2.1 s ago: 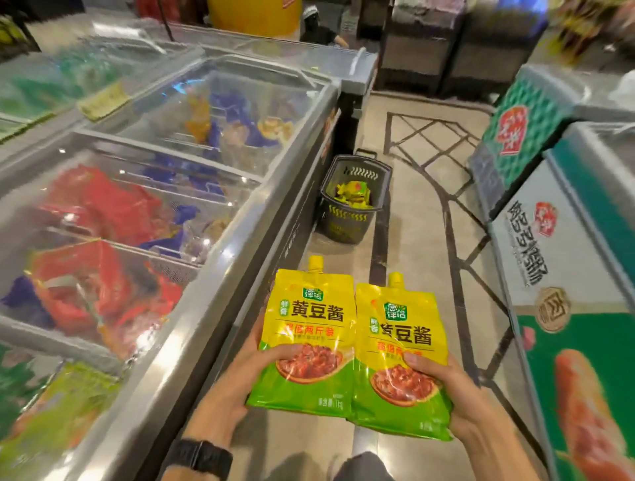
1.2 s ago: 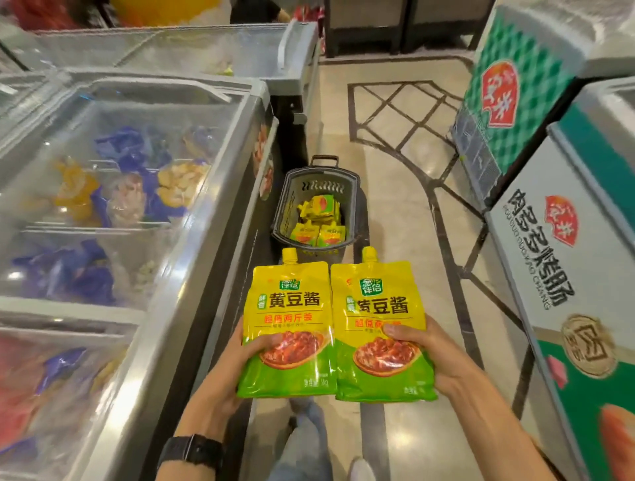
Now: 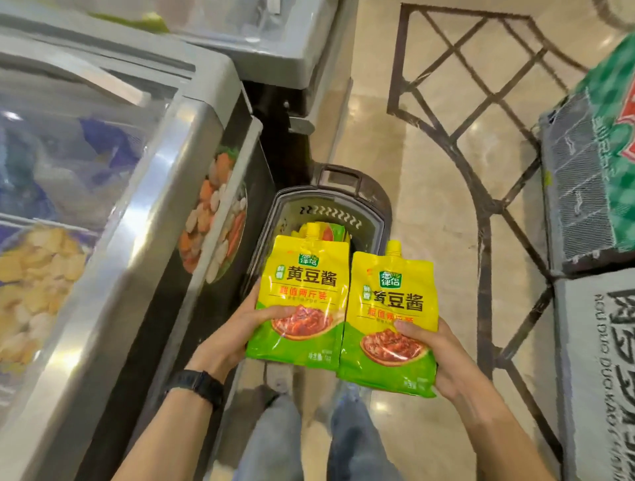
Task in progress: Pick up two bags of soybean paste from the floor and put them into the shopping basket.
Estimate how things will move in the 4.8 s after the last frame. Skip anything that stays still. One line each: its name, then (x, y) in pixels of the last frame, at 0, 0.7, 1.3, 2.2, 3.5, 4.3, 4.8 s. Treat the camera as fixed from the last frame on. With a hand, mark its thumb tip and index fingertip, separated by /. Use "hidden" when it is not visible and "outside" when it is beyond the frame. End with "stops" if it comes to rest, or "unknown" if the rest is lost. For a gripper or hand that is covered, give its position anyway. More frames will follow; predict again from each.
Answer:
yellow-green soybean paste pouch: (302, 300) (295, 284) (288, 287) (293, 288) (293, 288) (293, 288) hidden
yellow-green soybean paste pouch: (391, 322) (346, 287) (327, 245) (319, 236) (314, 221) (314, 221) hidden
left hand: (299, 319)/(288, 284) (301, 285)/(287, 271) (303, 283)/(302, 277) (302, 290)/(299, 283) (311, 275)/(305, 248) (399, 272)/(416, 214) outside
right hand: (389, 335)/(389, 306) (349, 292)/(355, 288) (327, 247)/(320, 233) (308, 239)/(306, 227) (349, 284)/(359, 250) (455, 318)/(498, 275) outside

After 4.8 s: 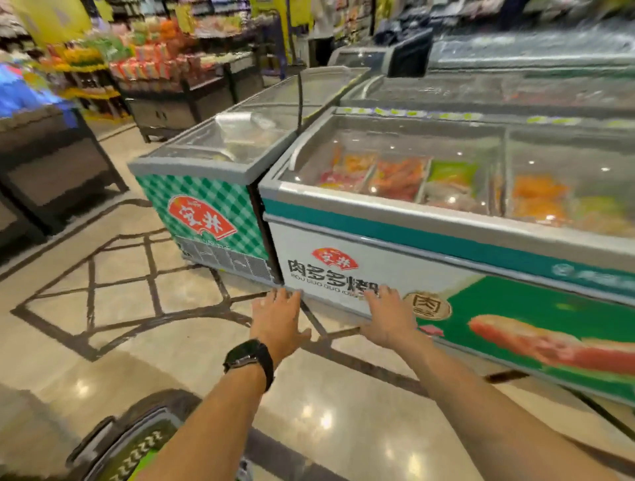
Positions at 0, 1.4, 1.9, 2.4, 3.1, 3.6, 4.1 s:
left hand: (312, 327)/(300, 289) outside outside unknown
right hand: (359, 326)/(364, 292) outside unknown

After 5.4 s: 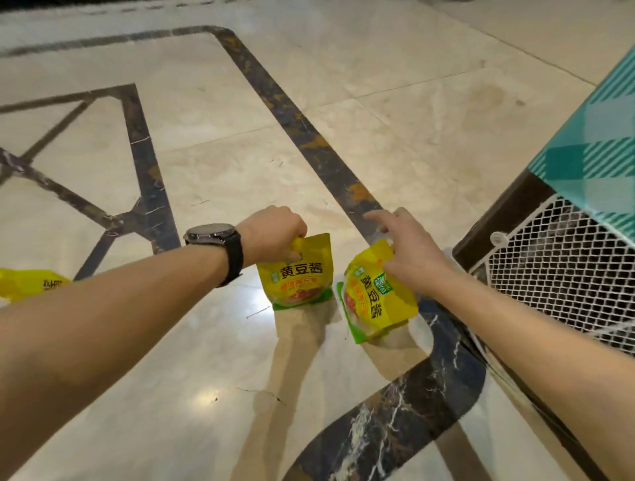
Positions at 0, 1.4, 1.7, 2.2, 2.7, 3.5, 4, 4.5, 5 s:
yellow-green soybean paste pouch: (297, 272) (302, 280) (288, 308) (281, 321) (281, 320) (281, 328) (277, 338) hidden hidden
yellow-green soybean paste pouch: (377, 293) (378, 274) (376, 277) (371, 315) (356, 309) (354, 323) (360, 327) hidden hidden
left hand: (302, 254)/(297, 240) (299, 301)/(287, 268) (287, 322)/(281, 302) (286, 341)/(283, 322) (285, 344)/(268, 319) (286, 334)/(269, 317) (279, 345)/(266, 326) unknown
right hand: (387, 262)/(365, 217) (372, 276)/(381, 254) (371, 277)/(379, 260) (368, 304)/(361, 280) (354, 325)/(372, 300) (349, 326)/(349, 316) (356, 336)/(357, 317) unknown

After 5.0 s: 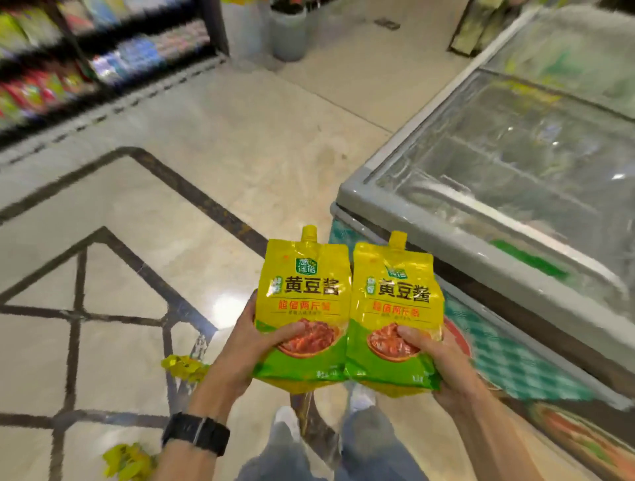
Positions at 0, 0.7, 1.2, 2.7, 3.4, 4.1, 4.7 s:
yellow-green soybean paste pouch: (304, 312) outside outside hidden hidden hidden outside
yellow-green soybean paste pouch: (395, 316) outside outside hidden hidden hidden outside
left hand: (309, 337)/(288, 292) outside/(625, 421) outside unknown
right hand: (394, 343)/(388, 314) outside outside unknown

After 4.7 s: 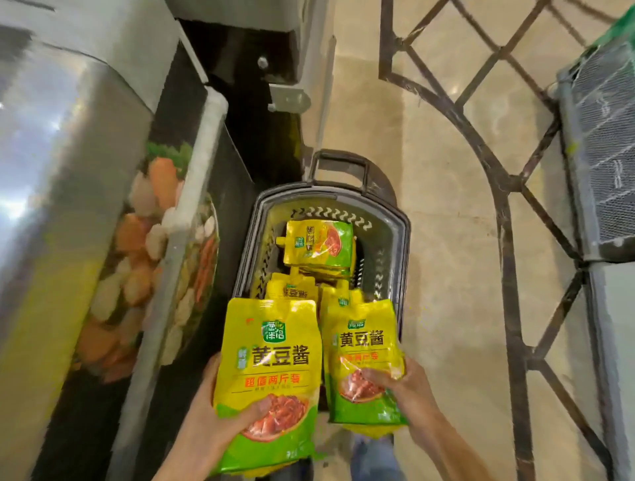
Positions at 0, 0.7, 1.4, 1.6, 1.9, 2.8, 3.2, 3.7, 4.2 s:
yellow-green soybean paste pouch: (269, 382) (304, 284) (321, 235) stops
yellow-green soybean paste pouch: (365, 364) (344, 316) (345, 325) stops
right hand: (356, 379)/(368, 356) (356, 333)/(345, 288) (326, 330)/(330, 315) (329, 334)/(330, 310) (324, 332)/(328, 307) (324, 330)/(329, 304) (324, 330)/(329, 305) (333, 322)/(337, 291) (411, 371)/(407, 318)

